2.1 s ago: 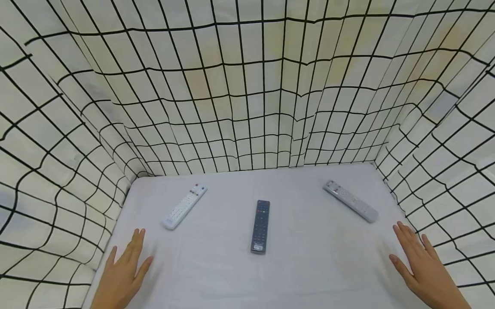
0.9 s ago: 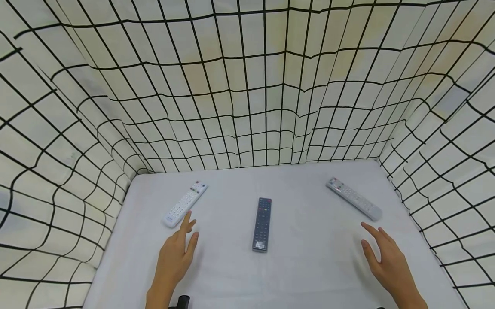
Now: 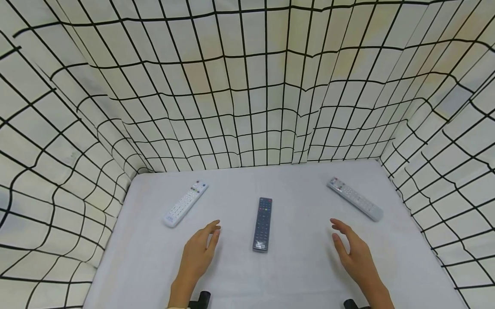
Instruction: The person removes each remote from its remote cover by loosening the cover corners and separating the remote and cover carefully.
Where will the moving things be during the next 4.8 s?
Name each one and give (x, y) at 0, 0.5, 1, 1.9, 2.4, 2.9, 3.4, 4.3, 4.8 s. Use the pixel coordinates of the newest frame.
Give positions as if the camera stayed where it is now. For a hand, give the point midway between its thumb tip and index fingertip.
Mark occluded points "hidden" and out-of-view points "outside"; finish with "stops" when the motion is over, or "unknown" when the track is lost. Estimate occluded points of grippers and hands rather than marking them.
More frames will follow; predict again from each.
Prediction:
left hand: (211, 225) (224, 226) (233, 228) (243, 232) (246, 233) (248, 233) (250, 229) (258, 227) (259, 229)
right hand: (322, 226) (303, 228) (286, 229) (262, 235) (258, 239) (258, 240) (257, 239) (266, 224) (266, 227)

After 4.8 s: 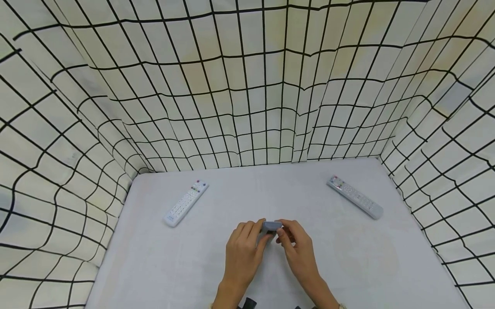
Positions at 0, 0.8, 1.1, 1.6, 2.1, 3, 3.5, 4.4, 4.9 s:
black remote in translucent silicone cover: (269, 229) (272, 236) (272, 237) (272, 238) (272, 245) (272, 247) (276, 248) (273, 257) (271, 258)
left hand: (259, 228) (259, 230) (260, 229) (259, 231) (260, 232) (265, 250) (271, 255) (267, 257) (265, 256)
right hand: (266, 226) (266, 231) (267, 230) (269, 229) (271, 229) (274, 225) (279, 223) (277, 223) (275, 225)

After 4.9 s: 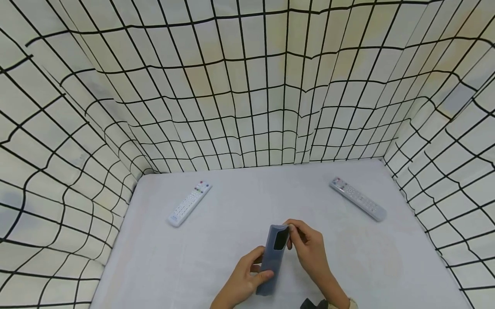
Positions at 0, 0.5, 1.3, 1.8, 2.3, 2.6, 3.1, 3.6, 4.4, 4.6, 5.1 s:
black remote in translucent silicone cover: (272, 258) (274, 259) (263, 239) (265, 241) (264, 244) stops
left hand: (266, 256) (268, 255) (253, 240) (254, 241) (254, 243) stops
right hand: (276, 226) (276, 224) (270, 223) (267, 227) (268, 233) (267, 234) (267, 236) stops

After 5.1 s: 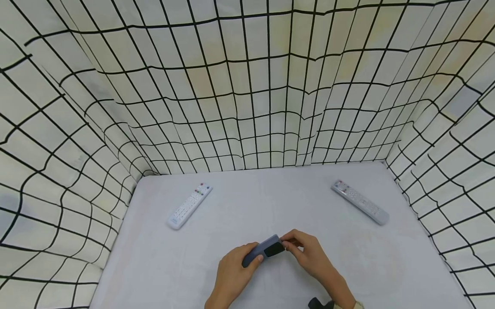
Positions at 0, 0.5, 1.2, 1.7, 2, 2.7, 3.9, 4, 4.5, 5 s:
black remote in translucent silicone cover: (262, 250) (263, 251) (266, 255) (265, 259) (265, 257) (263, 256) (261, 268) (261, 268) (263, 264) (264, 272)
left hand: (252, 249) (253, 249) (256, 253) (256, 254) (255, 254) (250, 254) (249, 265) (250, 265) (252, 262) (253, 269)
right hand: (272, 242) (272, 240) (274, 243) (271, 249) (272, 248) (262, 251) (265, 262) (265, 261) (270, 254) (270, 261)

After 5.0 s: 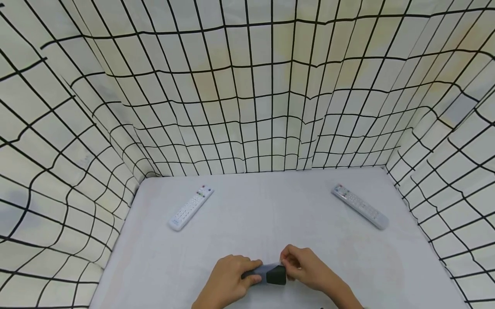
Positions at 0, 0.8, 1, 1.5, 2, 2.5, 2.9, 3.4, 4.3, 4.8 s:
black remote in translucent silicone cover: (265, 274) (268, 282) (270, 282) (269, 276) (268, 264) (269, 250) (268, 247) (269, 246) (266, 246) (272, 240)
left hand: (254, 270) (258, 278) (261, 278) (260, 272) (259, 262) (260, 248) (260, 243) (261, 237) (257, 240) (262, 235)
right hand: (270, 263) (276, 271) (276, 272) (277, 264) (276, 248) (279, 238) (277, 234) (272, 231) (262, 237) (269, 229)

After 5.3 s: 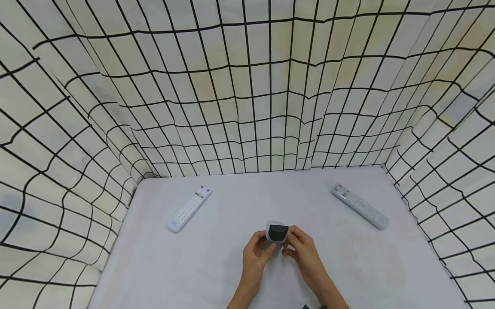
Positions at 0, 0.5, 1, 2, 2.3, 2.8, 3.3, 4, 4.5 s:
black remote in translucent silicone cover: (275, 235) (272, 242) (272, 243) (271, 248) (272, 248) (271, 250) stops
left hand: (265, 236) (256, 234) (255, 235) (252, 244) (252, 246) (252, 249) stops
right hand: (274, 233) (270, 233) (269, 235) (270, 242) (270, 243) (270, 247) (271, 248) stops

